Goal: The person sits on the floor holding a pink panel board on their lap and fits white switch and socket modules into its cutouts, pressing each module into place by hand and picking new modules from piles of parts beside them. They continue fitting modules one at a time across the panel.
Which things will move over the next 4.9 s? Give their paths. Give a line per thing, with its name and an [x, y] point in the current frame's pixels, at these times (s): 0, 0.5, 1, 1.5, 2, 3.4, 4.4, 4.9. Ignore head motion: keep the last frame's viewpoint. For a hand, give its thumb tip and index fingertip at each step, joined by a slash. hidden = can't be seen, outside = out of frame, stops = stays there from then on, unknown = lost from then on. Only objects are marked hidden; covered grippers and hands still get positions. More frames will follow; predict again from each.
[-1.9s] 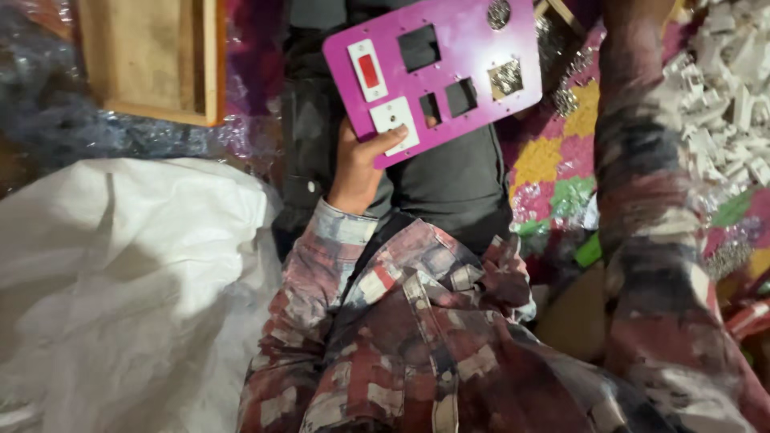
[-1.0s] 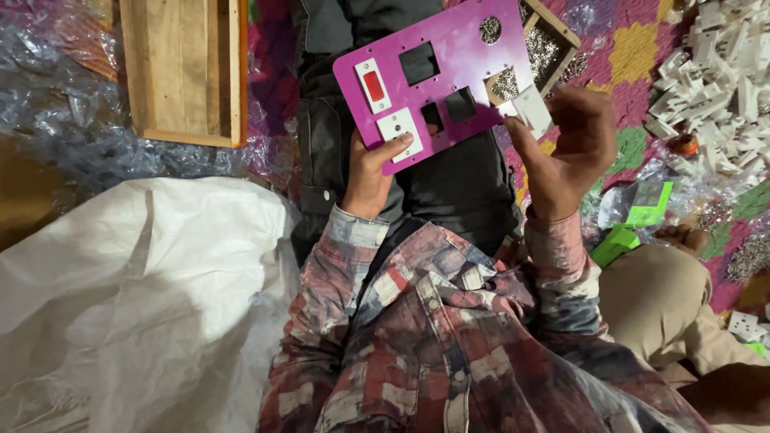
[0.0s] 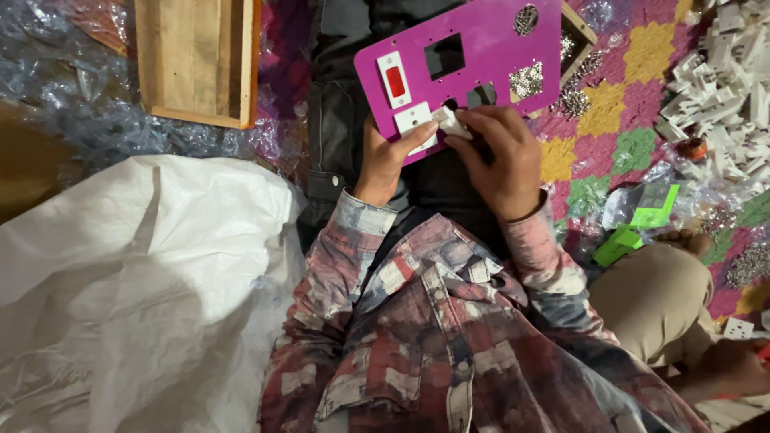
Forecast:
pink panel board: [463, 72] [462, 74] [456, 73] [458, 75] [459, 74] [459, 69] [494, 85] [452, 66]
white switch module: [450, 123] [447, 117] [443, 114] [445, 115] [446, 117] [443, 116] [467, 142] [405, 103]
left hand: [431, 127]/[426, 108] [440, 124]/[427, 110] [435, 119]/[421, 106] [439, 121]/[425, 108] [439, 122]/[424, 109] [435, 123]/[416, 105] [459, 182]/[460, 118] [429, 169]/[418, 106]
right hand: [452, 137]/[464, 113] [455, 123]/[475, 123] [577, 13]/[577, 12] [516, 21]/[528, 9] [596, 8]/[596, 8] [498, 80]/[544, 68] [584, 81]/[566, 87] [618, 61]/[563, 49]

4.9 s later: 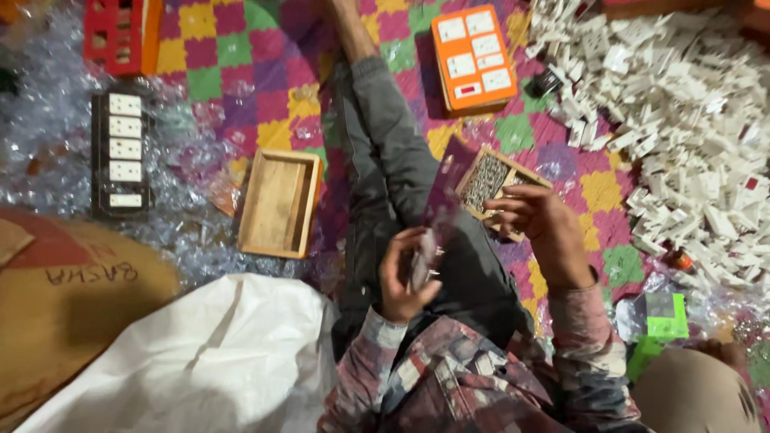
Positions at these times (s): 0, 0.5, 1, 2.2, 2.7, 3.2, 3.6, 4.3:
pink panel board: [440, 210] [391, 201] [394, 201] [390, 204] [394, 204] [400, 204] stops
white switch module: [418, 238] [384, 221] [388, 227] [382, 230] [385, 228] stops
left hand: [433, 280]/[421, 236] [390, 255]/[392, 232] [388, 258]/[386, 239] [373, 259]/[389, 227] [376, 255]/[389, 226] [379, 258]/[386, 237] [381, 256]/[387, 235] [377, 259]/[384, 243]
right hand: [547, 199]/[512, 194] [482, 210]/[482, 194] [482, 197]/[483, 198] [519, 209]/[525, 207] [505, 201]/[508, 200] [407, 228]/[404, 220] [400, 226]/[400, 217] [391, 244]/[400, 221]

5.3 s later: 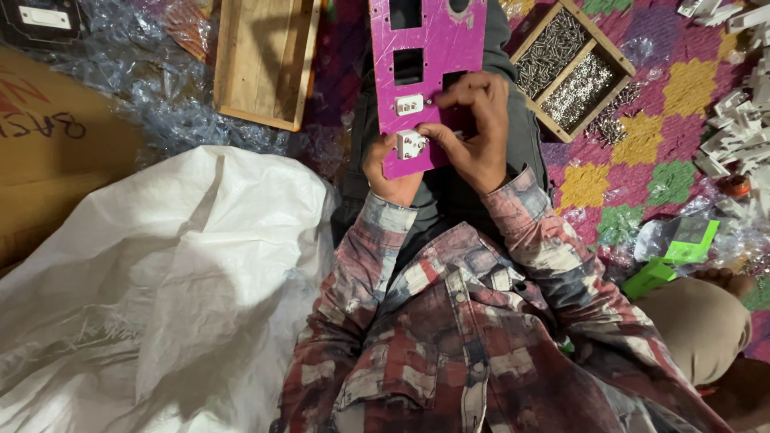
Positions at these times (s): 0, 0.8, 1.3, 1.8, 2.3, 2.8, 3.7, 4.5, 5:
pink panel board: [428, 70] [431, 72] [430, 75] [425, 75] [427, 75] [427, 74] [428, 74] [425, 75] [464, 75]
white switch module: [409, 105] [411, 107] [412, 108] [408, 108] [410, 107] [410, 107] [411, 107] [408, 108] [456, 126]
left hand: [386, 139]/[398, 126] [392, 140]/[403, 117] [388, 141]/[403, 119] [385, 139]/[400, 112] [387, 139]/[403, 111] [386, 138]/[402, 112] [387, 137]/[403, 111] [389, 140]/[401, 112] [467, 150]/[445, 110]
right hand: [417, 129]/[437, 107] [431, 108]/[438, 100] [428, 104]/[446, 102] [425, 124]/[435, 101] [425, 120]/[445, 107] [424, 120]/[445, 112] [430, 112]/[442, 103] [425, 124]/[453, 114] [563, 70]/[570, 58]

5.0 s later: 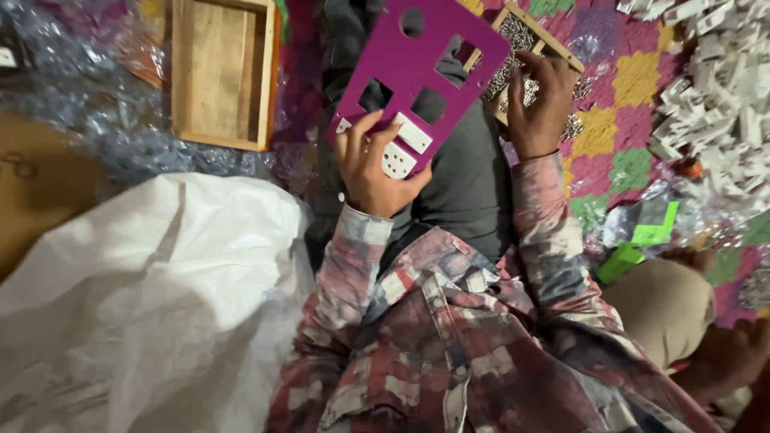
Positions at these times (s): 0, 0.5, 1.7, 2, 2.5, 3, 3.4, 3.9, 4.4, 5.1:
pink panel board: [415, 84] [420, 85] [423, 86] [423, 87] [428, 91] [421, 81] [415, 75] [415, 76] [418, 72] [427, 112]
white switch module: [413, 133] [421, 130] [423, 130] [422, 131] [423, 136] [419, 133] [417, 130] [415, 125] [415, 126] [452, 136]
left hand: [427, 156]/[400, 119] [425, 157]/[408, 118] [424, 158]/[416, 121] [422, 150]/[417, 124] [423, 155]/[420, 132] [429, 156]/[413, 127] [430, 151]/[411, 123] [427, 147]/[410, 120] [421, 148]/[410, 119] [460, 210]/[448, 129]
right hand: [512, 72]/[517, 60] [505, 76]/[514, 75] [438, 148]/[442, 141] [433, 151]/[441, 142] [432, 151]/[463, 106] [436, 148]/[448, 108] [434, 147]/[443, 111] [428, 137]/[436, 109] [427, 138]/[436, 114] [476, 115]/[472, 93]

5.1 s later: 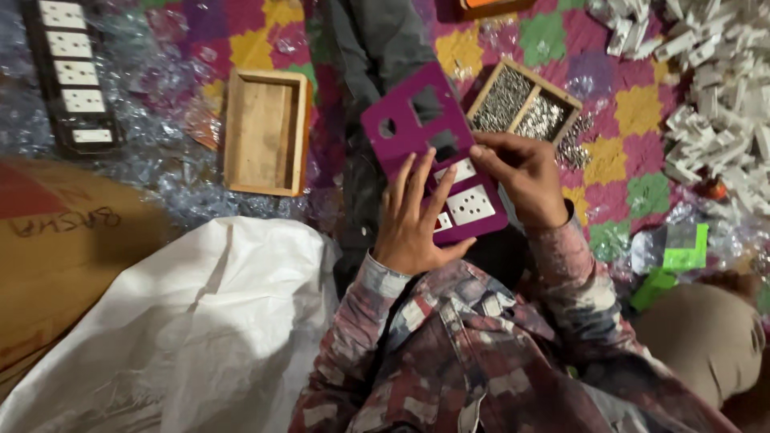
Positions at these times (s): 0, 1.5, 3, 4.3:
pink panel board: [433, 154] [440, 195] [448, 206] [449, 205]
white switch module: [456, 173] [441, 179] [457, 186] [453, 186]
left hand: [471, 239]/[451, 167] [365, 177]/[435, 167] [390, 171]/[423, 162] [387, 168]/[421, 163]
right hand: [477, 154]/[473, 136] [534, 143]/[543, 141] [458, 176]/[458, 169] [457, 174]/[452, 162]

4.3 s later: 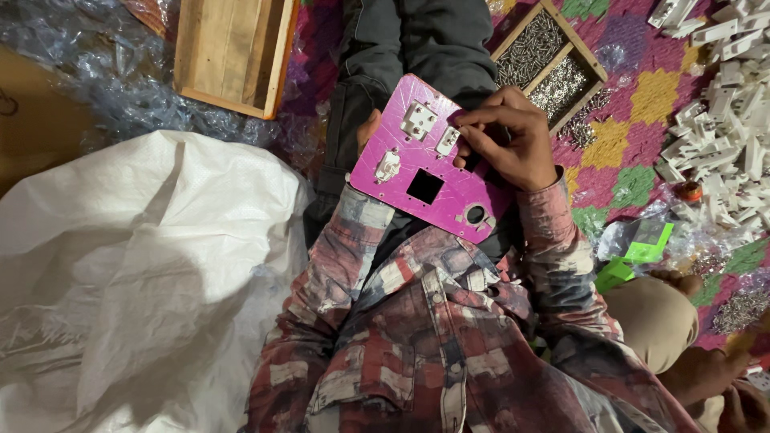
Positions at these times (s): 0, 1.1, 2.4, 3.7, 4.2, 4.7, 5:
left hand: [378, 104]/[418, 106] [376, 111]/[449, 125] [382, 113]/[435, 117] [382, 110]/[438, 118] [382, 110]/[434, 116] [381, 111]/[434, 115] [382, 106]/[430, 108]
right hand: [466, 129]/[464, 115] [466, 123]/[468, 115] [471, 145]/[472, 128] stops

